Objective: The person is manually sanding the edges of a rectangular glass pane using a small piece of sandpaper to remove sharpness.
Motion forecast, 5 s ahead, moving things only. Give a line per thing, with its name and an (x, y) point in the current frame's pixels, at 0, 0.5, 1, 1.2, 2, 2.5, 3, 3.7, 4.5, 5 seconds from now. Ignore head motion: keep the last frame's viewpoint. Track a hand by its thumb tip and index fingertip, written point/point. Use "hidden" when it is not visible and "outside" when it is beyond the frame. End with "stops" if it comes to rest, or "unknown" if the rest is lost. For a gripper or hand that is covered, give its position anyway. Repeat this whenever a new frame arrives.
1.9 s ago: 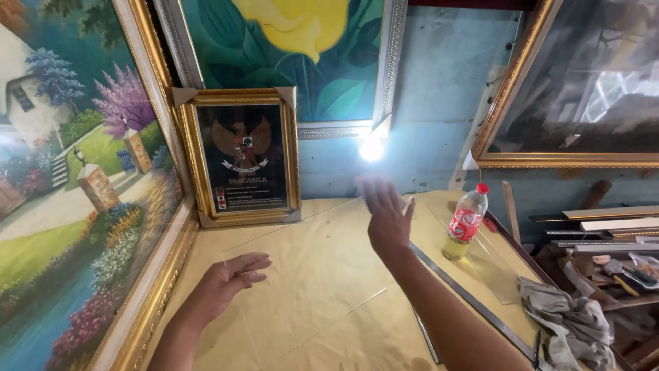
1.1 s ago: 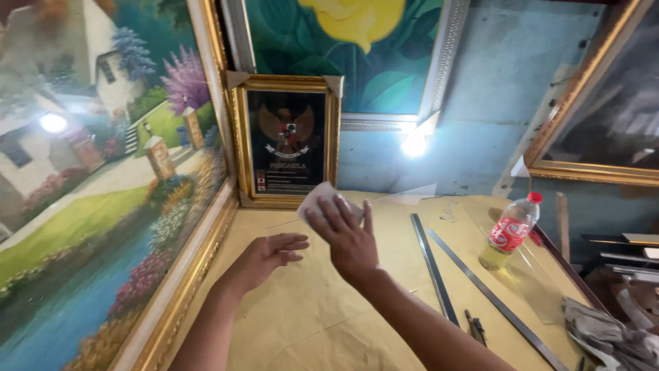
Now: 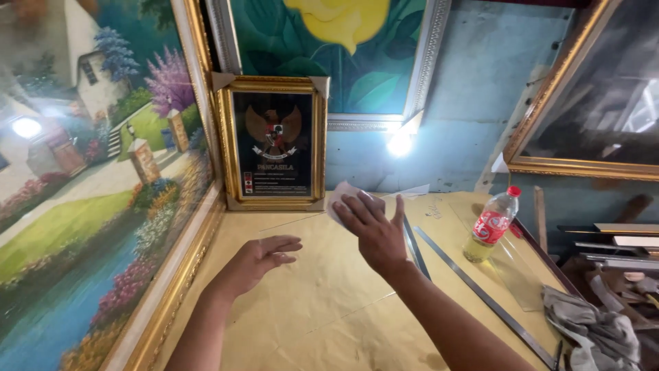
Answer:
clear rectangular glass pane: (332, 268) (344, 258) (323, 259) (319, 251) (280, 250) (248, 280) (192, 313) (296, 289) (315, 280) (328, 266)
small piece of sandpaper: (350, 202) (442, 201) (410, 161) (399, 130) (295, 156) (230, 192) (157, 243) (296, 193) (359, 180) (347, 179)
left hand: (289, 257)/(300, 242) (293, 254)/(301, 236) (278, 260)/(284, 244) (285, 266)/(287, 250) (290, 202)/(270, 187) (195, 258)/(204, 256) (178, 283)/(173, 289) (276, 237)/(287, 226) (283, 252)/(296, 226) (287, 247)/(296, 224)
right hand: (368, 228)/(334, 204) (444, 211)/(445, 193) (423, 169)/(414, 164) (407, 135)/(398, 128) (302, 156)/(289, 147) (248, 219)/(216, 194) (162, 287)/(116, 261) (301, 233)/(277, 198) (363, 211)/(345, 171) (360, 214)/(330, 183)

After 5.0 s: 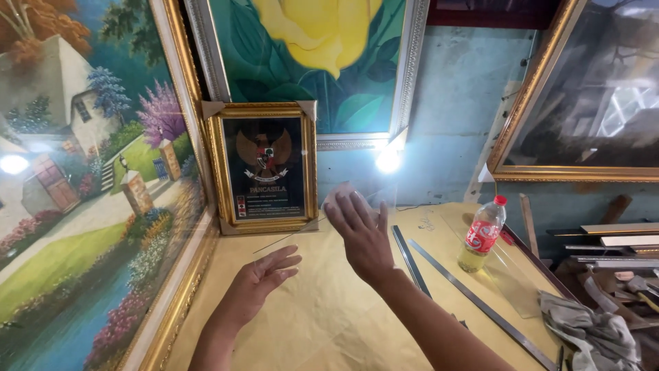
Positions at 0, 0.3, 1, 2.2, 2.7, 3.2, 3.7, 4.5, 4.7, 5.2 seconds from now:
clear rectangular glass pane: (329, 289) (328, 284) (329, 279) (320, 285) (321, 285) (327, 279) (329, 278) (328, 285) (322, 284) (315, 284)
small piece of sandpaper: (343, 200) (358, 193) (403, 182) (285, 220) (307, 209) (377, 188) (398, 184) (331, 202) (275, 225) (310, 210)
right hand: (357, 233)/(326, 205) (375, 223)/(342, 192) (414, 214)/(393, 196) (298, 254)/(259, 229) (321, 240)/(283, 214) (388, 223)/(361, 180) (407, 216)/(380, 184) (347, 239)/(313, 205) (273, 265)/(249, 236) (316, 246)/(287, 217)

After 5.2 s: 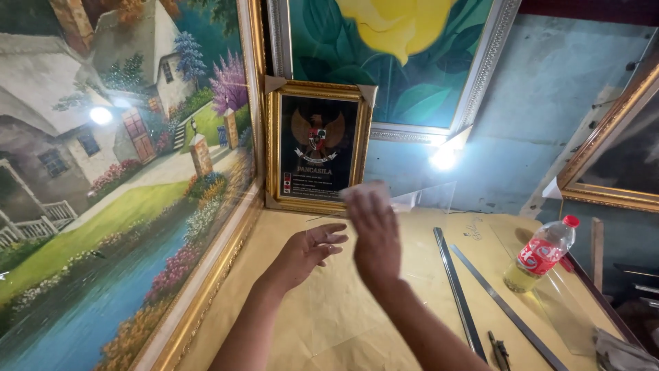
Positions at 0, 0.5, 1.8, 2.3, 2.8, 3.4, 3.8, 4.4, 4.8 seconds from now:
clear rectangular glass pane: (360, 270) (372, 270) (392, 267) (434, 255) (412, 240) (361, 268) (360, 268) (374, 257) (405, 255)
small piece of sandpaper: (366, 196) (392, 195) (472, 193) (527, 230) (451, 190) (317, 213) (315, 222) (483, 190) (435, 195)
left hand: (333, 249)/(343, 226) (337, 247)/(348, 228) (416, 231)/(414, 220) (461, 205)/(456, 206) (383, 203)/(388, 202) (325, 251)/(332, 240) (313, 259)/(319, 258) (321, 244)/(327, 236) (392, 209)/(389, 193)
right hand: (365, 233)/(343, 199) (408, 226)/(376, 192) (485, 226)/(460, 190) (524, 246)/(531, 207) (462, 238)/(439, 184) (328, 253)/(295, 222) (321, 257)/(293, 232) (490, 212)/(481, 171) (445, 216)/(430, 181)

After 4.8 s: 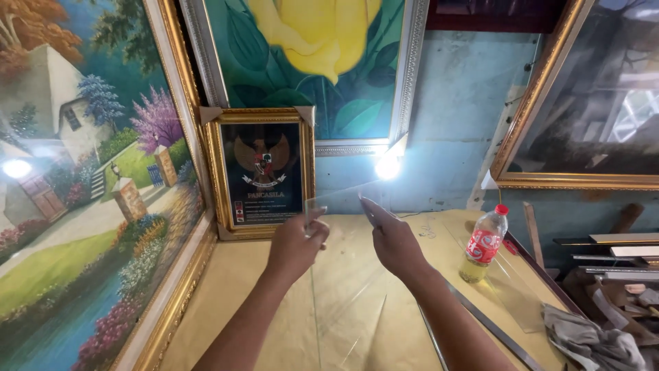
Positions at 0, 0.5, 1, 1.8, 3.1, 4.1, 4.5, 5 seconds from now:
clear rectangular glass pane: (348, 273) (372, 255) (378, 254) (342, 284) (323, 278) (327, 266) stops
small piece of sandpaper: (369, 209) (397, 209) (407, 203) (319, 208) (281, 223) (353, 190) (364, 188) (368, 180)
left hand: (328, 229)/(326, 213) (400, 188)/(369, 177) (401, 197)/(384, 169) (308, 247)/(314, 231) (284, 253)/(292, 244) (295, 243)/(302, 230) stops
right hand: (381, 228)/(363, 196) (393, 222)/(390, 204) (433, 216)/(420, 199) (334, 237)/(303, 209) (298, 258)/(259, 235) (383, 214)/(340, 190) (387, 207)/(356, 185) (377, 198)/(360, 184)

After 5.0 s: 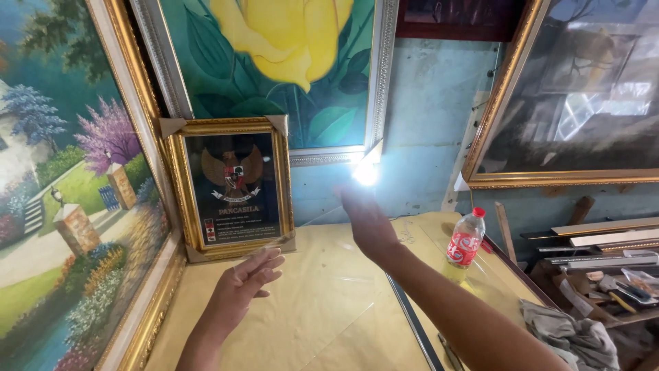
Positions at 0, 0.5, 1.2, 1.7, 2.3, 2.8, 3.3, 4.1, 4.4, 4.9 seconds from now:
clear rectangular glass pane: (309, 289) (303, 294) (299, 301) (299, 305) (302, 307) (314, 300) (314, 296) (298, 311) (302, 310) (307, 310)
small piece of sandpaper: (347, 194) (360, 190) (266, 236) (250, 246) (337, 210) (369, 204) (348, 199) (239, 257) (298, 230) (255, 248)
right hand: (357, 212)/(338, 198) (380, 210)/(364, 196) (283, 266)/(253, 244) (263, 280)/(226, 262) (355, 228)/(331, 205) (387, 231)/(357, 201) (373, 221)/(338, 198) (248, 297)/(210, 279) (303, 266)/(273, 235) (263, 286)/(229, 264)

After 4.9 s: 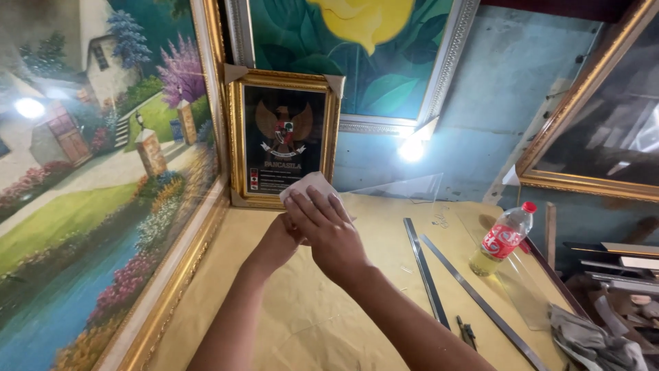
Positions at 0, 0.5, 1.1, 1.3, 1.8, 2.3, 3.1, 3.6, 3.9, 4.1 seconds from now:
clear rectangular glass pane: (348, 258) (359, 253) (359, 252) (357, 254) (348, 257) (348, 259) (356, 261) (359, 258) (376, 252) (388, 253)
small piece of sandpaper: (309, 193) (433, 172) (435, 170) (448, 171) (326, 191) (354, 190) (390, 183) (397, 182) (462, 205) (473, 244)
left hand: (320, 225)/(327, 212) (328, 225)/(336, 212) (326, 227)/(334, 212) (328, 226)/(336, 212) (321, 224)/(328, 212) (322, 228)/(332, 214) (329, 232)/(335, 217) (358, 230)/(353, 224) (398, 208)/(397, 211) (448, 210)/(431, 208)
right hand: (310, 229)/(285, 203) (436, 202)/(419, 182) (443, 207)/(424, 192) (453, 200)/(436, 169) (322, 226)/(299, 202) (356, 221)/(333, 198) (405, 211)/(379, 183) (416, 217)/(386, 186) (465, 238)/(464, 192) (476, 265)/(475, 223)

